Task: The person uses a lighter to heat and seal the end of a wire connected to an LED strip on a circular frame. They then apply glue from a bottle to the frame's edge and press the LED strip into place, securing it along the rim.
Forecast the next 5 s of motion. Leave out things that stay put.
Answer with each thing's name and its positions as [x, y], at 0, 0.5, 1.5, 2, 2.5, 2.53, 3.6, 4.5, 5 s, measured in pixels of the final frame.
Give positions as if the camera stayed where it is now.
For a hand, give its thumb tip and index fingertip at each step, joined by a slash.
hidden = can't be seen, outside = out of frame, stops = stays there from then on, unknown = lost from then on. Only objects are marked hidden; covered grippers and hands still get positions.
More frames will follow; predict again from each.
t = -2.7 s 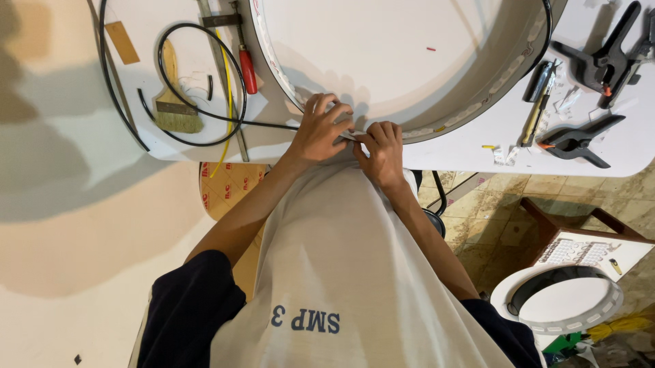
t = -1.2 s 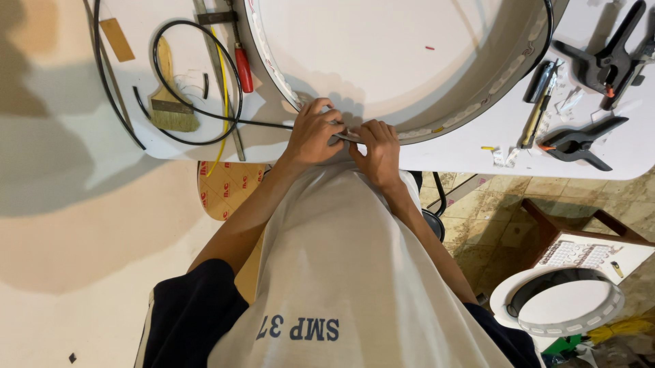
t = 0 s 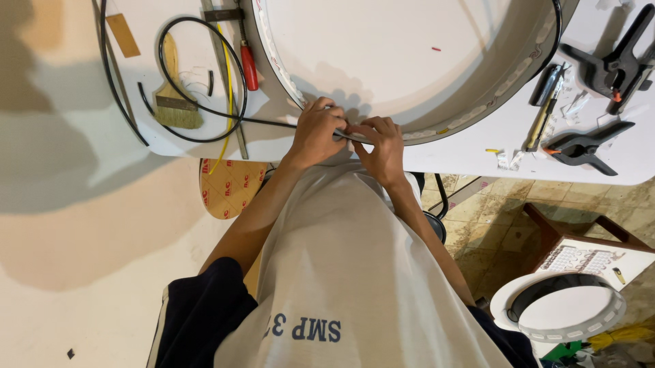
white glue bottle with thin nozzle: hidden hidden hidden hidden hidden hidden hidden outside [437, 79]
large circular frame with LED strip: [407, 31] [408, 32] [406, 29] [404, 30] [405, 32] [406, 32] [404, 17] outside [414, 21]
right hand: [356, 139]/[353, 131] [358, 140]/[359, 141] [359, 141]/[355, 140] [359, 141]/[357, 142] [359, 142]/[362, 140] [360, 142]/[362, 141] [362, 149]/[365, 142] outside [424, 97]/[422, 83]

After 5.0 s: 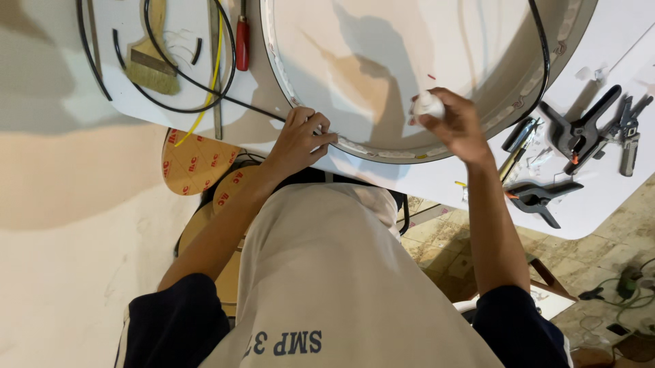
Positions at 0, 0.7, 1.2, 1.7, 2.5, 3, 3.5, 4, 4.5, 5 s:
white glue bottle with thin nozzle: [430, 105] [413, 144] [424, 148] [494, 122] [448, 195] [434, 189] [415, 181] [405, 183] [404, 181] [409, 183]
large circular frame with LED strip: [420, 43] [420, 52] [417, 52] [402, 56] [398, 59] [408, 33] [402, 41] [400, 29] [407, 18] [410, 16]
coiled black cable: [186, 56] [187, 57] [191, 47] [201, 50] [214, 63] [226, 61] [210, 57] [207, 59] [209, 59] [212, 62]
left hand: [326, 139]/[332, 141] [339, 140]/[337, 140] [337, 141]/[335, 137] [364, 149]/[351, 146] [391, 164]/[392, 163] [393, 166]/[392, 164] [392, 165]/[395, 164] [390, 167]/[394, 164] [392, 165]/[393, 165] [404, 169]/[396, 163]
right hand: [414, 120]/[415, 106] [409, 154]/[406, 133] [412, 153]/[425, 137] [484, 120]/[506, 118] [435, 194]/[452, 189] [414, 175]/[433, 180] [395, 165]/[411, 168] [395, 167]/[405, 167] [395, 171]/[408, 169] [400, 175]/[405, 170]

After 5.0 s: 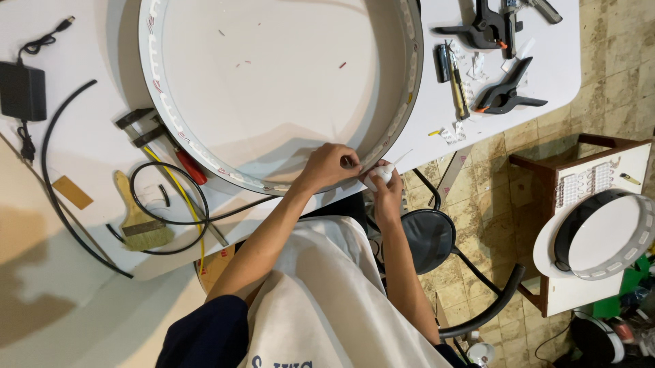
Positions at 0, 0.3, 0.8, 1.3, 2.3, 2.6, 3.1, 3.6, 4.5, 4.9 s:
white glue bottle with thin nozzle: [383, 173] [393, 185] [404, 192] [398, 163] [411, 148] [412, 128] stops
large circular frame with LED strip: [280, 63] [279, 72] [282, 84] [285, 91] [282, 93] [281, 94] [283, 95] stops
left hand: [365, 167]/[358, 167] [359, 169]/[362, 165] [359, 171]/[362, 159] [361, 173]/[361, 153] [350, 173]/[353, 172] [350, 172]/[351, 171] [352, 170]/[349, 169] [349, 179]/[350, 170] [344, 185]/[348, 176] [346, 188]/[349, 174]
right hand: [374, 172]/[376, 163] [395, 194]/[399, 175] [407, 203]/[399, 179] [405, 171]/[389, 157] [406, 149]/[422, 140] [402, 129]/[416, 120] [358, 177]/[356, 173] stops

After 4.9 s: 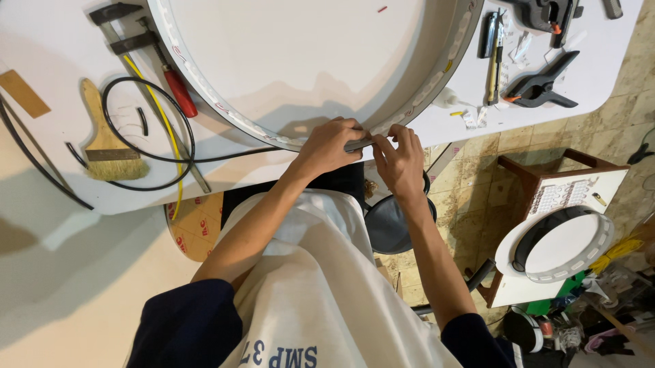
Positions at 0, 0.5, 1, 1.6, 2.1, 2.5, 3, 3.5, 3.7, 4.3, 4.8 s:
white glue bottle with thin nozzle: [445, 98] [445, 98] [445, 98] [445, 98] [445, 98] [445, 98] [445, 98] [448, 102] [455, 109] [377, 197] [323, 167]
coiled black cable: [146, 133] [146, 131] [147, 132] [146, 132] [147, 131] [148, 133] [150, 134] [150, 136] [149, 137] [155, 136] [161, 124]
left hand: [360, 152]/[366, 138] [360, 151]/[364, 141] [360, 150]/[365, 141] [361, 149]/[357, 144] [363, 153]/[357, 147] [370, 139]/[362, 146] [372, 136]/[370, 140] [371, 140]/[374, 121] [371, 142]/[372, 121] [376, 142]/[378, 120] [376, 142]/[382, 110]
right hand: [378, 141]/[377, 140] [378, 141]/[380, 138] [386, 140]/[388, 131] [379, 143]/[377, 136] [379, 143]/[378, 135] [447, 147]/[442, 140] [445, 146]/[446, 139] [429, 102]/[444, 87] [439, 108]/[446, 98] [370, 204]/[367, 185] [315, 175]/[312, 163]

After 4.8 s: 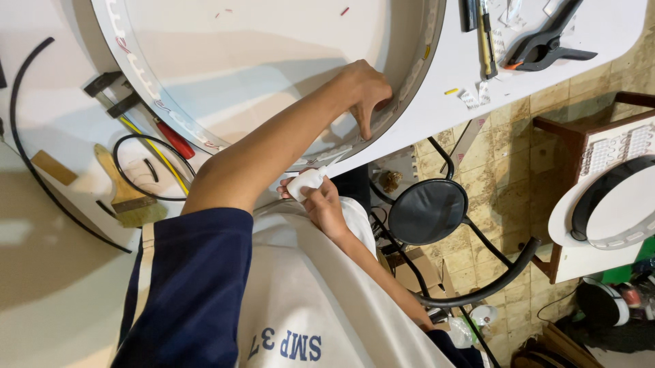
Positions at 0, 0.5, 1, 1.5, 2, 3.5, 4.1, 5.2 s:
white glue bottle with thin nozzle: [306, 183] [309, 167] [324, 149] [329, 138] [331, 141] stops
large circular frame with LED strip: [268, 41] [269, 31] [268, 30] [269, 29] [266, 29] [271, 15] [271, 17] [270, 20]
right hand: [303, 190]/[300, 179] [297, 170]/[311, 188] [287, 155]/[291, 148] [294, 143]/[288, 127] [296, 143]/[290, 127] [301, 145]/[298, 128] stops

